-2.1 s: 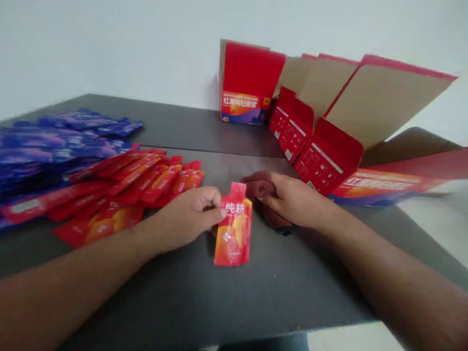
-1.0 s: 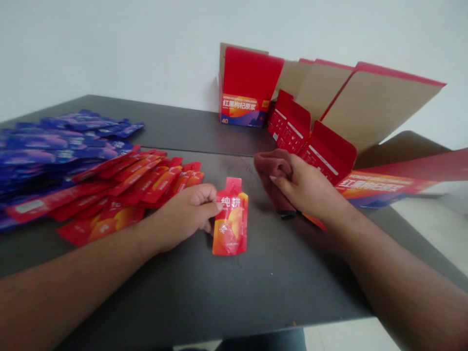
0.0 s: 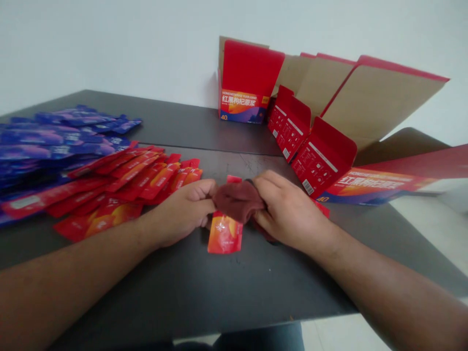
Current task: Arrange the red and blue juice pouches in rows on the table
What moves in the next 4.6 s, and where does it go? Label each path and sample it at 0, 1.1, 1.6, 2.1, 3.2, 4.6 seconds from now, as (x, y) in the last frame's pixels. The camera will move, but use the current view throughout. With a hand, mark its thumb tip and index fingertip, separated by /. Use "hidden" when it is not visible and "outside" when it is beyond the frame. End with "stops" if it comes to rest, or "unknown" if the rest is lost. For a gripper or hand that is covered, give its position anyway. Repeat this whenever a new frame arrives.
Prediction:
maroon cloth: (238, 201) (227, 232) (237, 207) (240, 202) (241, 198) (223, 246)
red juice pouch: (226, 228) (227, 197) (225, 211) (224, 225) (224, 229) hidden
right hand: (252, 206)/(247, 204) (243, 223)/(236, 221) (247, 213)/(242, 210) (250, 210)/(245, 207) (256, 200)/(254, 198) (242, 233)/(232, 229)

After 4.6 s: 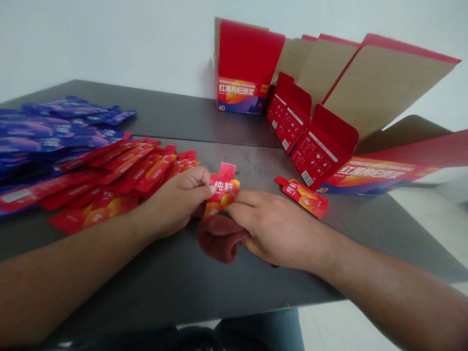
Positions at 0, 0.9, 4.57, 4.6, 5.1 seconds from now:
maroon cloth: (221, 237) (239, 193) (257, 201) stops
red juice pouch: hidden (221, 222) (220, 211) (223, 210) (226, 213)
right hand: (240, 224)/(230, 220) (252, 195)/(250, 193) (246, 203)/(236, 190) (246, 202)/(237, 189) (245, 196)/(234, 183)

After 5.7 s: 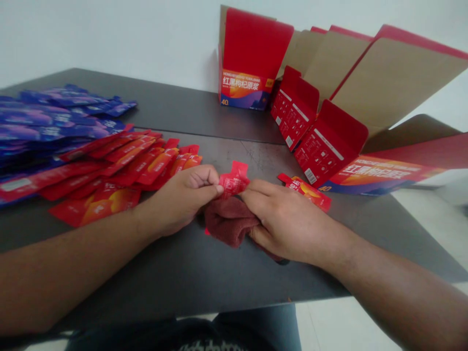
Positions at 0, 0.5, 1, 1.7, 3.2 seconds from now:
maroon cloth: (230, 220) (232, 219) (231, 213) (235, 212) (249, 181)
red juice pouch: (232, 186) (232, 184) (230, 182) (222, 187) (226, 213)
left hand: (226, 192)/(215, 193) (230, 189)/(216, 190) (228, 188)/(215, 187) (225, 182)/(211, 181) (227, 192)/(218, 196)
right hand: (251, 212)/(245, 209) (254, 211)/(247, 209) (250, 211)/(243, 208) (252, 208)/(246, 206) (258, 194)/(253, 189)

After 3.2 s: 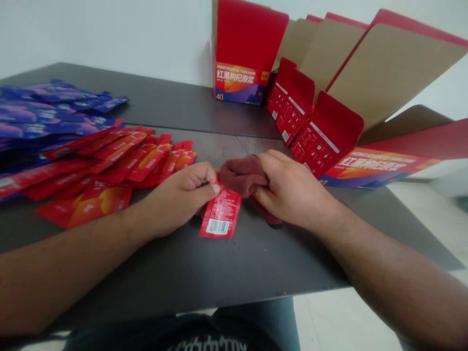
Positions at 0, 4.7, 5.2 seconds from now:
maroon cloth: (244, 176) hidden (265, 160)
red juice pouch: (222, 209) (213, 172) (230, 191)
left hand: (222, 188)/(213, 192) (199, 174)/(195, 182) (219, 204)/(215, 205)

